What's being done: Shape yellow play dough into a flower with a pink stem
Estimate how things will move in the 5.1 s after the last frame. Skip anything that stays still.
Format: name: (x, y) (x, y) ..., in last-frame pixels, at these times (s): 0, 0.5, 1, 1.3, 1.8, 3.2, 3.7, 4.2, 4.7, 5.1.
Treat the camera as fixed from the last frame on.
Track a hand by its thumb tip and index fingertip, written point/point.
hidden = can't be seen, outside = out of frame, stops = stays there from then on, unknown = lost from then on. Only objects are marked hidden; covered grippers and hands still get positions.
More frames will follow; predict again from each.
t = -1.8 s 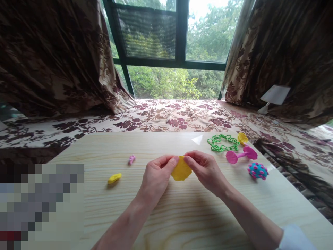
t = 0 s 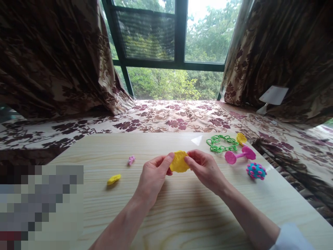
flat yellow dough disc: (180, 162) (177, 169) (179, 171) (180, 175) (179, 171) (175, 188) (173, 188) (170, 187) stops
left hand: (173, 158)/(177, 156) (174, 159)/(178, 155) (177, 160)/(182, 155) (180, 162)/(185, 158) (177, 160)/(180, 156) (167, 176)/(168, 185) (105, 208)/(109, 197) (109, 210)/(112, 199) (109, 211)/(113, 199) (108, 213)/(112, 202)
right hand: (188, 158)/(184, 160) (184, 164)/(180, 157) (186, 162)/(177, 158) (184, 165)/(175, 163) (185, 161)/(180, 161) (180, 171)/(180, 175) (140, 168)/(146, 147) (146, 164)/(148, 150) (157, 150)/(154, 140) (161, 154)/(155, 145)

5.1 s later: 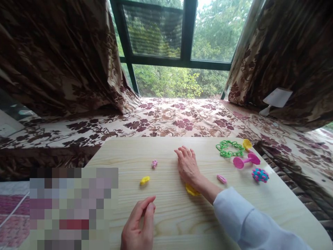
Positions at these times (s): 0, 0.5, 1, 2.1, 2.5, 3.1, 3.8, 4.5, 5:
flat yellow dough disc: (192, 189) (192, 189) (193, 179) (193, 200) stops
left hand: (154, 207)/(153, 199) (154, 208)/(153, 198) (155, 209)/(156, 199) (155, 209)/(155, 200) (155, 209)/(155, 199) (156, 208)/(155, 200) (157, 207)/(155, 199) (156, 209)/(155, 200) (163, 207)/(162, 198)
right hand: (181, 160)/(176, 151) (189, 152)/(187, 147) (200, 181)/(197, 180) (176, 166)/(172, 159) (175, 172)/(172, 162) (185, 165)/(179, 159) (181, 168)/(173, 157) (179, 178)/(169, 170) (198, 164)/(189, 159)

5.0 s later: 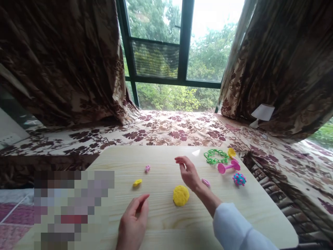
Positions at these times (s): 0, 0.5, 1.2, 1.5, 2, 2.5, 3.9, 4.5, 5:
flat yellow dough disc: (181, 195) (180, 197) (169, 189) (170, 193) (169, 193) (166, 192) (165, 188) (169, 195) (171, 198)
pink dough stem: (206, 183) (206, 183) (206, 183) (206, 183) (206, 183) (206, 183) (206, 183) (208, 182) (180, 207)
left hand: (150, 203)/(150, 197) (176, 196)/(178, 191) (165, 189)/(168, 187) (168, 195)/(170, 192) (168, 193)/(171, 190) (165, 192)/(171, 188) (167, 195)/(171, 186) (167, 203)/(164, 190) (170, 214)/(176, 206)
right hand: (182, 167)/(174, 163) (185, 196)/(183, 190) (179, 187)/(174, 185) (180, 190)/(177, 192) (175, 197)/(172, 195) (170, 203)/(172, 215) (175, 205)/(168, 194) (204, 184)/(205, 184) (183, 210)/(179, 211)

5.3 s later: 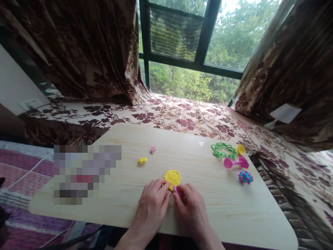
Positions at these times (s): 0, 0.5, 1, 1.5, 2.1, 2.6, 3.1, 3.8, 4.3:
pink dough stem: (175, 189) (171, 188) (179, 187) (182, 188) (184, 187) hidden hidden (179, 186) (184, 190)
left hand: (168, 194)/(173, 186) (162, 186)/(166, 183) (165, 180)/(168, 170) (169, 185)/(173, 181) (176, 189)/(176, 194) (177, 188)/(180, 192) stops
right hand: (179, 194)/(175, 192) (175, 195)/(172, 194) (181, 191)/(178, 191) (183, 191)/(180, 192) (182, 191)/(182, 193) (182, 191)/(182, 196) (183, 191)/(181, 195) (182, 188)/(178, 189) (181, 192)/(181, 188)

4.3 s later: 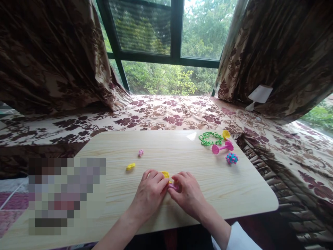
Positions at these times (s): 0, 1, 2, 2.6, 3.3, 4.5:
flat yellow dough disc: (165, 176) (154, 177) (157, 180) (157, 183) (159, 181) (161, 179)
pink dough stem: (173, 186) (166, 185) (170, 193) (162, 204) (164, 202) (165, 197)
left hand: (168, 184)/(170, 187) (155, 188)/(162, 180) (157, 186)/(164, 186) (162, 188)/(167, 191) (158, 190)/(166, 189) (157, 188)/(165, 187)
right hand: (172, 188)/(172, 185) (168, 187)/(165, 183) (175, 177)/(169, 187) (170, 180)/(167, 189) (166, 187)/(163, 191) (170, 181)/(168, 187)

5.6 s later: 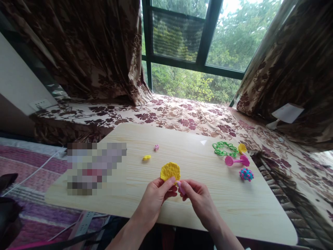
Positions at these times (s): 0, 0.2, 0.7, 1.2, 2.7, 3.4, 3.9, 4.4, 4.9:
flat yellow dough disc: (170, 172) (168, 172) (170, 171) (170, 173) (177, 180) (175, 186) (172, 188) (170, 191) (169, 193)
pink dough stem: (181, 188) (179, 183) (178, 183) hidden hidden hidden (186, 182) (185, 185) (184, 191)
left hand: (174, 179)/(178, 180) (174, 178)/(177, 178) (174, 179)/(180, 178) (175, 182)/(179, 182) (176, 182)/(181, 179) (176, 183)/(180, 177) (174, 183)/(178, 179) (179, 186)/(183, 185) (178, 188)/(181, 189)
right hand: (183, 183)/(176, 189) (182, 182)/(179, 182) (183, 187)/(180, 184) (182, 188)/(178, 186) (185, 183)/(184, 193) (183, 182)/(182, 189) (188, 183)/(183, 183) (189, 182)/(185, 184) (188, 195)/(182, 190)

